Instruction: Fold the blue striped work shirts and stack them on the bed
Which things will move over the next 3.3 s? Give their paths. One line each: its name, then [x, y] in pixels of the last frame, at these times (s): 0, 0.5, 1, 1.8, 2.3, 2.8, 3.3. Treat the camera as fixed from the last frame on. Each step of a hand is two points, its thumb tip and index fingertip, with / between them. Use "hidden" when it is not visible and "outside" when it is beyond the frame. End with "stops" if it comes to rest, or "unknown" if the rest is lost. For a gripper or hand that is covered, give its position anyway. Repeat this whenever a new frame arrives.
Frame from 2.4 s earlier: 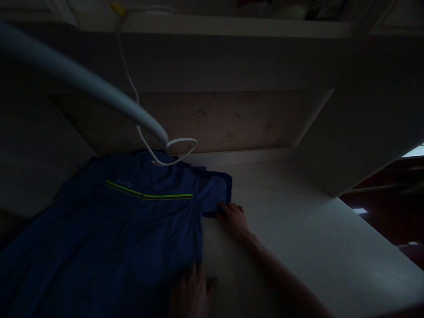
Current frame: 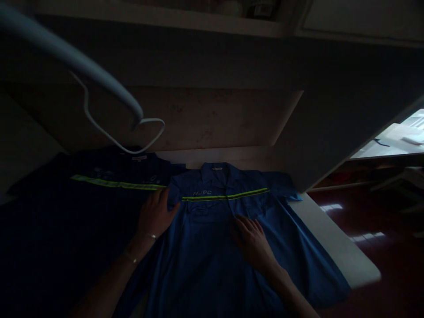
light blue striped work shirt: [235, 243] [236, 243] [227, 241] [228, 236] [241, 234] [238, 233] [237, 230]
left hand: [178, 203]/[170, 191] [127, 193]/[136, 195] [141, 186]/[143, 185] [142, 197]/[143, 196] [190, 179]/[188, 182] [203, 206]/[201, 194] [203, 206]/[202, 195]
right hand: [234, 231]/[231, 220] [218, 224]/[215, 218] [163, 220]/[159, 219] [167, 189]/[172, 185] [179, 244]/[178, 227] [268, 205]/[261, 208] unknown

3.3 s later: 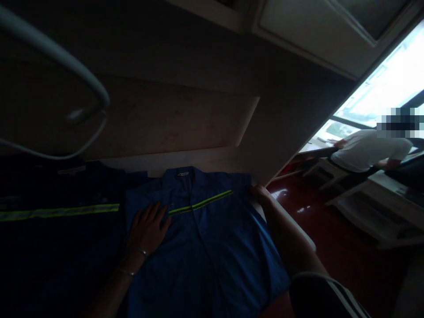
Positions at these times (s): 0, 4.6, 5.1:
light blue striped work shirt: [207, 243] [200, 256] [191, 216]

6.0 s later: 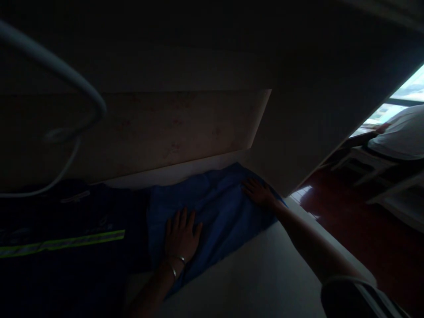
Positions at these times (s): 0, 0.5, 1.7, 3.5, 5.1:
light blue striped work shirt: [212, 216] [222, 211] [260, 215] stops
navy work shirt with narrow stripe: [63, 269] [63, 269] outside [176, 275] [159, 288]
left hand: [201, 226]/[194, 213] [207, 217]/[201, 206] outside [51, 258]/[20, 265] unknown
right hand: [244, 190]/[242, 182] [251, 188]/[248, 181] [178, 266]/[175, 248] [200, 233]/[198, 217] outside

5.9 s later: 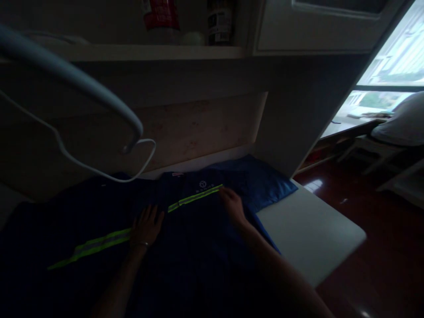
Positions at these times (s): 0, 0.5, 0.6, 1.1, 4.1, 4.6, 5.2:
navy work shirt with narrow stripe: [202, 247] [202, 245] [201, 245] [196, 249] [191, 224] [191, 226] [216, 200]
left hand: [161, 216]/[156, 207] [162, 215]/[157, 207] [162, 215]/[157, 207] [162, 214]/[158, 207] [119, 200]/[112, 214] [118, 253]/[124, 252] unknown
right hand: [222, 194]/[219, 192] [241, 173]/[243, 171] [240, 173]/[242, 172] [198, 193]/[200, 184] [228, 168]/[233, 173] [238, 190]/[239, 194] unknown

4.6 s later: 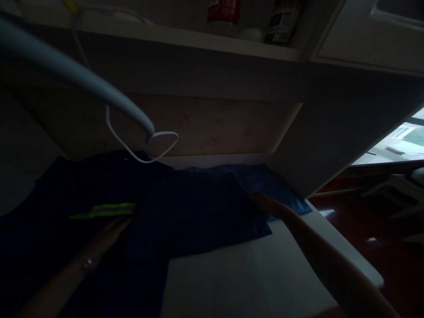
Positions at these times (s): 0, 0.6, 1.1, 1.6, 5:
navy work shirt with narrow stripe: [195, 216] [224, 199] [243, 188] [251, 200] [273, 188]
navy work shirt with wide stripe: [93, 234] [93, 234] [93, 234] [93, 234] [189, 258]

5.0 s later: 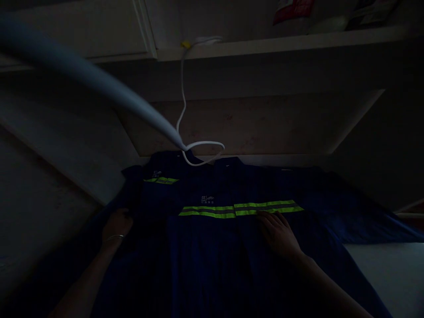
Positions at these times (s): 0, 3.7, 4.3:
navy work shirt with wide stripe: [232, 252] [247, 247] [244, 246]
left hand: [129, 214]/[130, 210] [193, 208]/[199, 200] [201, 204]/[197, 194]
right hand: [262, 224]/[256, 218] [333, 194]/[336, 198] [268, 201]/[264, 181]

